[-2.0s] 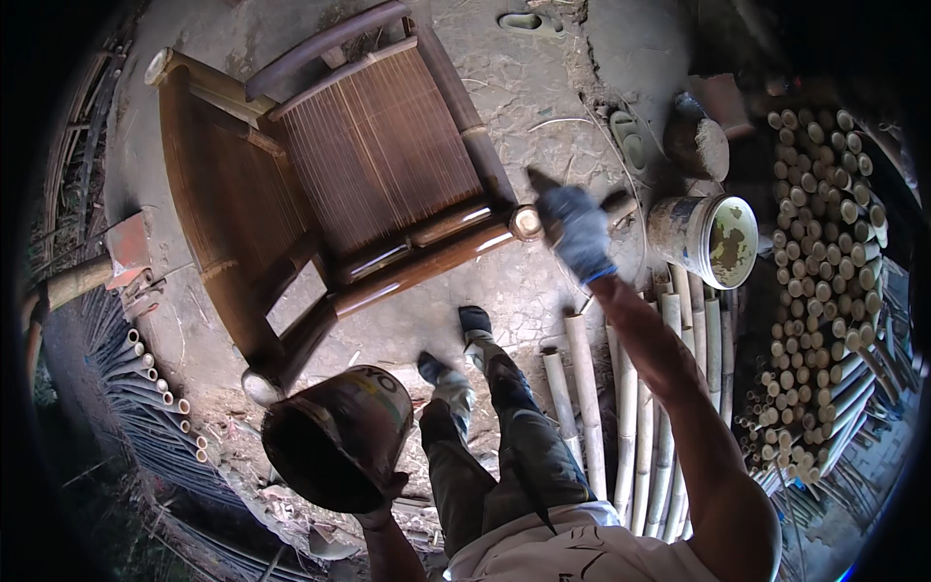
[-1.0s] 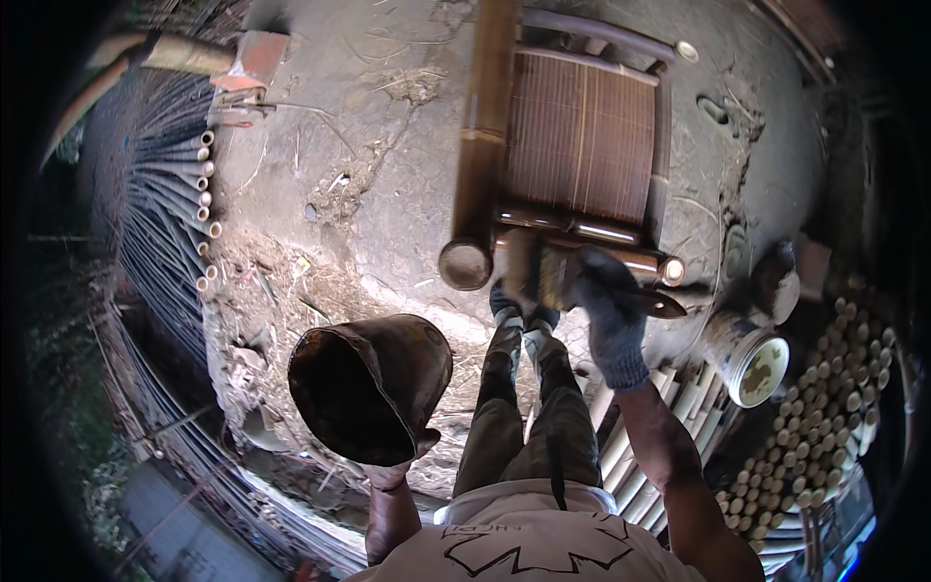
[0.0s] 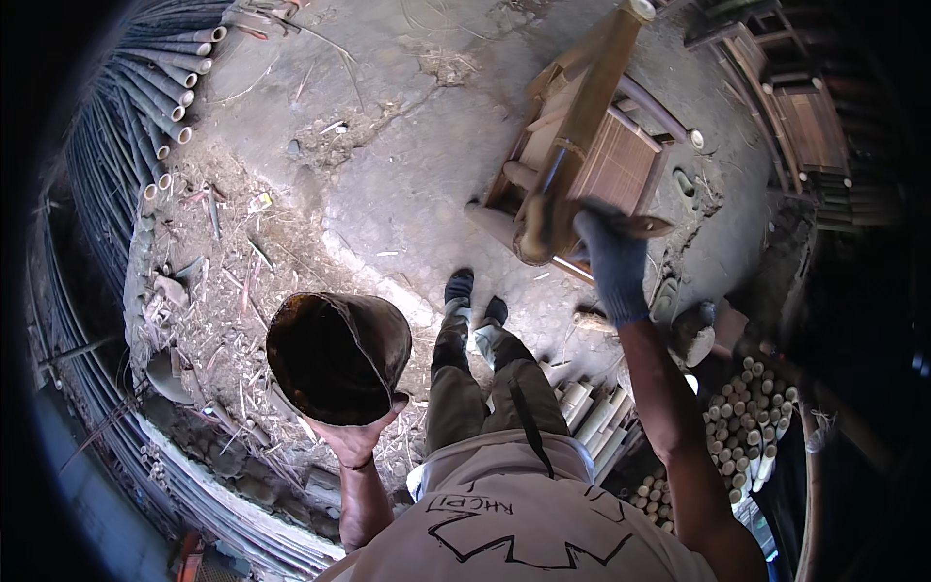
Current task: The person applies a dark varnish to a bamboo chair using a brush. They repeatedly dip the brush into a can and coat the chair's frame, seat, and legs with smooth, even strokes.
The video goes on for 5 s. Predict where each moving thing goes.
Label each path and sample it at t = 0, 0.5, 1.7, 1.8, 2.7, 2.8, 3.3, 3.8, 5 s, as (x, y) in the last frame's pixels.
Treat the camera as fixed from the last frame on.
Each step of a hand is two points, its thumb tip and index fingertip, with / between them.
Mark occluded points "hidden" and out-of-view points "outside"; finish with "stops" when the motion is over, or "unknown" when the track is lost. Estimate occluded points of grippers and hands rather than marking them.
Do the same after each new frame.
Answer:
metal varnish can: (337, 358) (347, 338) (651, 324) (650, 324) (707, 257) (720, 247) (767, 226) (764, 233) (619, 314)
wooden-handled paintbrush: (589, 227) (548, 234) (631, 312) (640, 308) (777, 246) (799, 240) (800, 223) (793, 231) (550, 146)
left hand: (404, 402)/(289, 374) (416, 396)/(305, 348) (666, 377)/(634, 333) (666, 377)/(633, 332) (716, 297)/(682, 230) (723, 282)/(701, 220) (772, 253)/(750, 213) (771, 255)/(746, 227) (659, 306)/(616, 332)
right hand: (572, 225)/(571, 214) (539, 233)/(538, 234) (625, 312)/(625, 300) (634, 310)/(635, 298) (779, 257)/(780, 242) (809, 249)/(806, 233) (793, 227)/(795, 216) (785, 235)/(788, 225) (548, 151)/(540, 142)

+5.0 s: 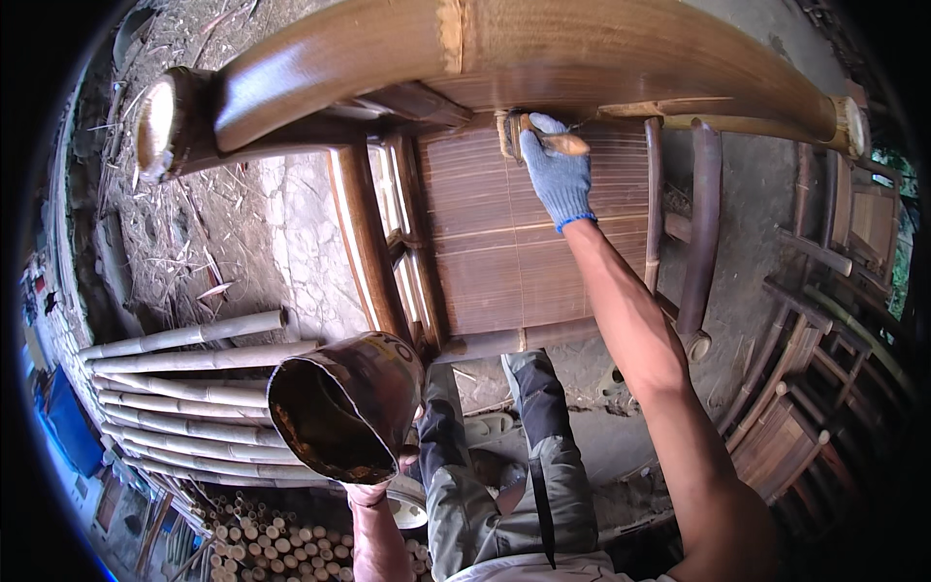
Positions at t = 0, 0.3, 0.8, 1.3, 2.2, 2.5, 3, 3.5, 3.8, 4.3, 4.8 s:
metal varnish can: (346, 404) (334, 407) (338, 401) (348, 390) (337, 400) (327, 400) (324, 408) (328, 413) (335, 406) (362, 408) (358, 411)
wooden-handled paintbrush: (535, 138) (539, 305) (601, 184) (679, 155) (668, 316) (658, 244) (666, 161) (658, 325) (653, 251) (444, 165) (430, 181)
left hand: (408, 458)/(318, 417) (394, 458)/(327, 425) (396, 456)/(344, 423) (408, 446)/(353, 405) (372, 460)/(331, 417) (360, 461)/(324, 418) (363, 462)/(330, 427) (368, 467)/(333, 431) (382, 456)/(347, 431) (408, 453)/(370, 425) (408, 454)/(362, 422)
right hand: (526, 138)/(531, 122) (537, 304)/(542, 289) (595, 192)/(598, 181) (688, 157)/(682, 151) (663, 307)/(674, 293) (656, 245)/(660, 232) (662, 172)/(667, 155) (647, 326)/(655, 312) (649, 255)/(652, 243) (440, 178)/(441, 163) (434, 178)/(433, 175)

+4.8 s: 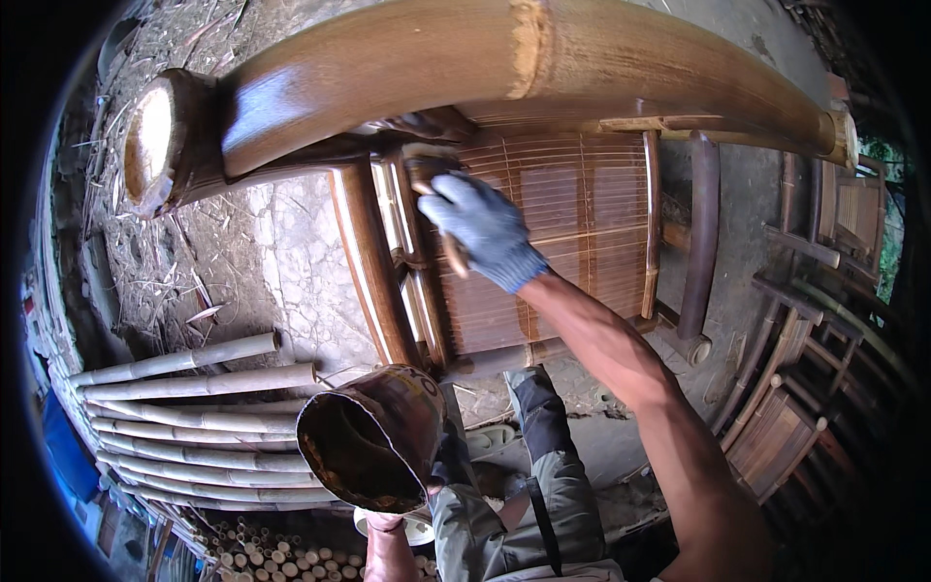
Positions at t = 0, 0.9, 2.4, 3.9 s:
metal varnish can: (370, 438) (397, 414) (535, 311) (450, 415)
wooden-handled paintbrush: (439, 201) (623, 160) (691, 321) (526, 256)
left hand: (423, 478)/(375, 449) (447, 458)/(385, 418) (553, 355)/(476, 278) (473, 474)/(399, 383)
right hand: (444, 198)/(442, 194) (631, 175)/(624, 165) (704, 317)/(703, 295) (536, 261)/(553, 261)

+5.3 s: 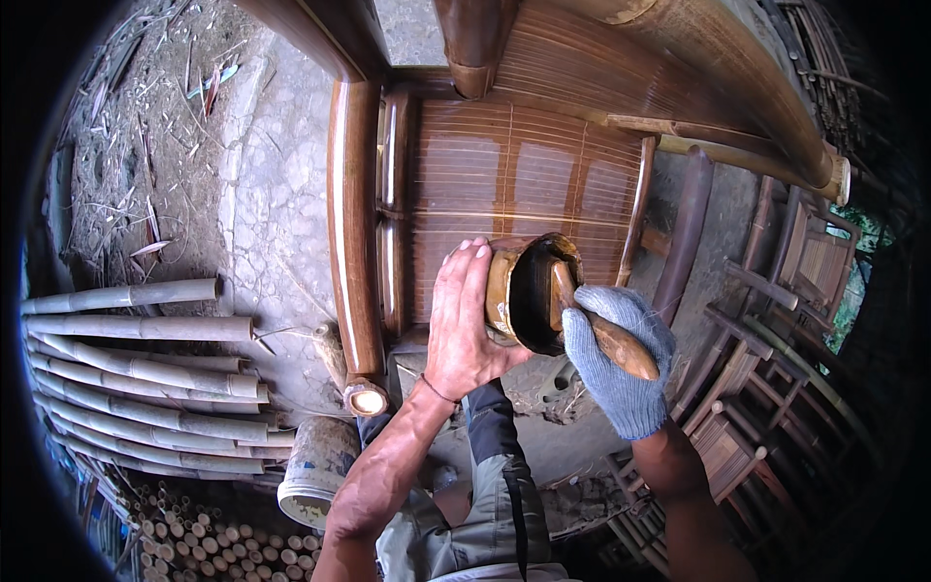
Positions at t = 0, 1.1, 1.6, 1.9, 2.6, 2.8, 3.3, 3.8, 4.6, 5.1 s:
metal varnish can: (532, 294) (495, 347) (470, 354) (474, 364) (487, 364) (485, 369) (504, 371) (481, 364) (275, 368) (142, 298)
wooden-handled paintbrush: (589, 320) (697, 221) (642, 252) (588, 334) (665, 169) (734, 193) (742, 241) (636, 239) (534, 146) (608, 189)
left hand: (532, 342)/(486, 246) (506, 389)/(443, 299) (485, 393)/(412, 305) (488, 406)/(415, 315) (506, 416)/(427, 311) (504, 424)/(427, 315) (518, 424)/(446, 315) (502, 427)/(417, 313) (338, 448)/(270, 373) (157, 316)/(132, 318)
right hand: (572, 319)/(586, 301) (703, 239)/(691, 223) (653, 259)/(656, 254) (604, 325)/(609, 324) (678, 170)/(673, 161) (736, 193)/(732, 172) (742, 239)/(743, 219) (633, 249)/(632, 240) (527, 142)/(537, 132) (608, 182)/(610, 176)

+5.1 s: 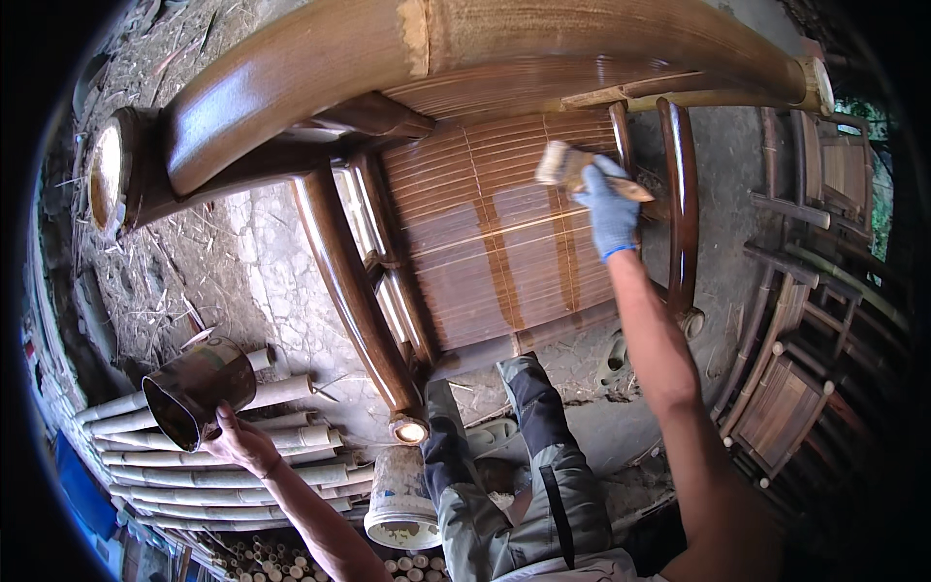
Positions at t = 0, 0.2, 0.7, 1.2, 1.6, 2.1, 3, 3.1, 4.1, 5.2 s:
metal varnish can: (199, 393) (204, 398) (231, 393) (242, 388) (269, 409) (413, 420) (545, 331) (544, 331) (273, 419) (264, 445)
wooden-handled paintbrush: (586, 173) (602, 163) (488, 160) (612, 160) (405, 247) (643, 182) (589, 355) (588, 356) (585, 216) (438, 338)
left hand: (216, 404)/(195, 409) (223, 403)/(194, 409) (256, 408)/(226, 406) (271, 408)/(240, 401) (318, 431)/(253, 416) (454, 482)/(363, 399) (554, 374)/(491, 300) (553, 374)/(490, 300) (325, 441)/(280, 425) (309, 466)/(261, 448)
right hand: (583, 167)/(585, 158) (593, 163)/(596, 148) (488, 152)/(491, 142) (608, 166)/(607, 150) (412, 251)/(405, 229) (643, 179)/(649, 168) (564, 350)/(566, 322) (564, 351)/(565, 323) (582, 209)/(583, 199) (433, 340)/(420, 320)

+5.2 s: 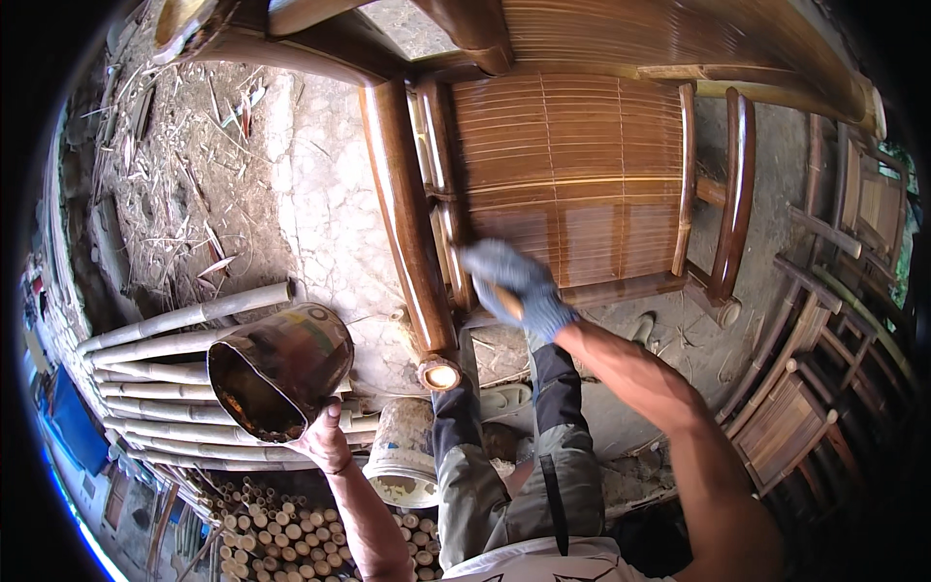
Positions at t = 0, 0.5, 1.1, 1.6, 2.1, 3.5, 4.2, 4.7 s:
metal varnish can: (279, 372) (299, 378) (286, 386) (302, 364) (324, 374) (621, 312) (644, 327) (570, 389)
wooden-handled paintbrush: (487, 279) (447, 98) (493, 326) (639, 205) (679, 221) (734, 379) (697, 362) (701, 313)
left hand: (329, 400)/(274, 377) (347, 407)/(295, 383) (341, 413)/(286, 385) (356, 407)/(313, 374) (380, 418)/(332, 384) (625, 360)/(581, 268) (637, 366)/(610, 285) (578, 429)/(532, 348)
right hand: (481, 281)/(471, 257) (437, 106)/(437, 90) (491, 331)/(478, 330) (645, 205)/(644, 195) (674, 226)/(677, 210) (743, 397)/(756, 375) (675, 354)/(691, 339) (743, 316)/(734, 293)

